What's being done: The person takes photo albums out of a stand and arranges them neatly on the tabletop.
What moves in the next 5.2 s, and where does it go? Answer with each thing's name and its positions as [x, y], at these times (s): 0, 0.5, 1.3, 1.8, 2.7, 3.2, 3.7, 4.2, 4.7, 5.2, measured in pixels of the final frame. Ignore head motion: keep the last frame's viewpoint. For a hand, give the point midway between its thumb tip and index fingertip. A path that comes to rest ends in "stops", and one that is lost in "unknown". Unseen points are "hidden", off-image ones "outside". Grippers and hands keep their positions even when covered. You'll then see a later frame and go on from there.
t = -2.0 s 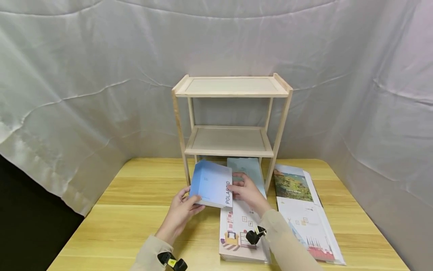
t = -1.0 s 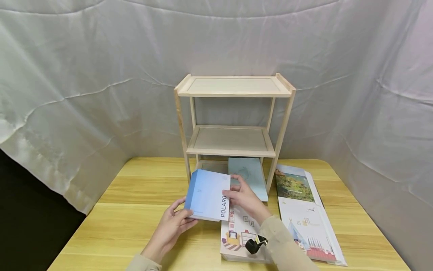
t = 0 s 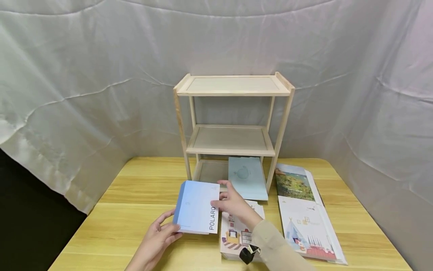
blue Polaroid photo album: [198, 207] [186, 211] [171, 215] [169, 213] [170, 216] [172, 218] [186, 210] stops
left hand: [179, 218] [173, 223] [164, 227] [164, 226] [165, 227] [166, 226] [165, 227] [164, 226] [167, 218] [185, 203]
right hand: [215, 192] [209, 195] [201, 201] [201, 203] [202, 204] [201, 203] [201, 198] [205, 196] [216, 188] [235, 184]

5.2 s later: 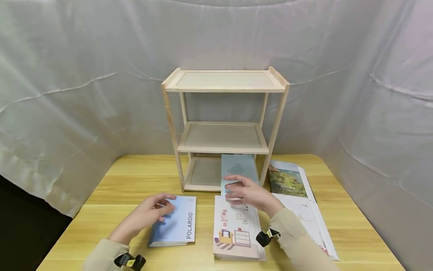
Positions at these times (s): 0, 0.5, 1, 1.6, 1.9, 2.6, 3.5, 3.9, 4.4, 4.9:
pale blue whale photo album: [239, 171] [239, 171] [239, 171] [239, 171] [239, 171] [239, 174] [233, 174] [229, 176] [226, 178] [220, 178]
left hand: [177, 204] [197, 190] [211, 183] [220, 178] [223, 177] [225, 178] [215, 177] [213, 179] [210, 181] [204, 182]
right hand: [228, 183] [241, 182] [253, 183] [263, 185] [262, 186] [259, 186] [255, 185] [252, 187] [251, 185] [245, 184]

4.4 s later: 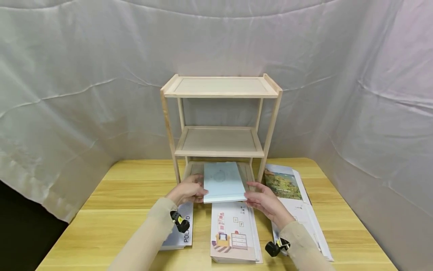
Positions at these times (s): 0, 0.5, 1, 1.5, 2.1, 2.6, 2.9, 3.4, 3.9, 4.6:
pale blue whale photo album: [223, 181] [217, 181] [215, 183] [216, 188] [213, 193] [209, 197] [207, 199] [204, 201] [199, 203] [185, 205]
left hand: [207, 184] [201, 185] [199, 187] [198, 192] [194, 199] [190, 194] [188, 195] [185, 200] [180, 201] [164, 204]
right hand: [248, 188] [242, 187] [238, 187] [237, 186] [234, 190] [230, 192] [228, 193] [225, 194] [222, 196] [207, 198]

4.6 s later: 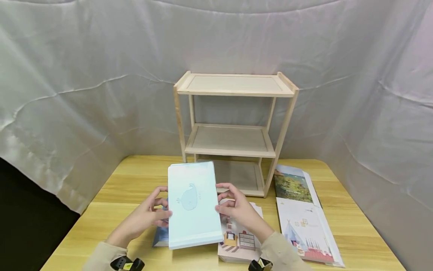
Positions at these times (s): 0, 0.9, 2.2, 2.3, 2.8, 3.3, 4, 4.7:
pale blue whale photo album: [194, 203] [161, 209] [141, 191] [141, 190] [143, 186] stops
left hand: [174, 201] [142, 205] [124, 188] [123, 186] [127, 182] [129, 182] stops
right hand: [216, 196] [186, 203] [163, 188] [163, 187] [162, 183] [159, 184] stops

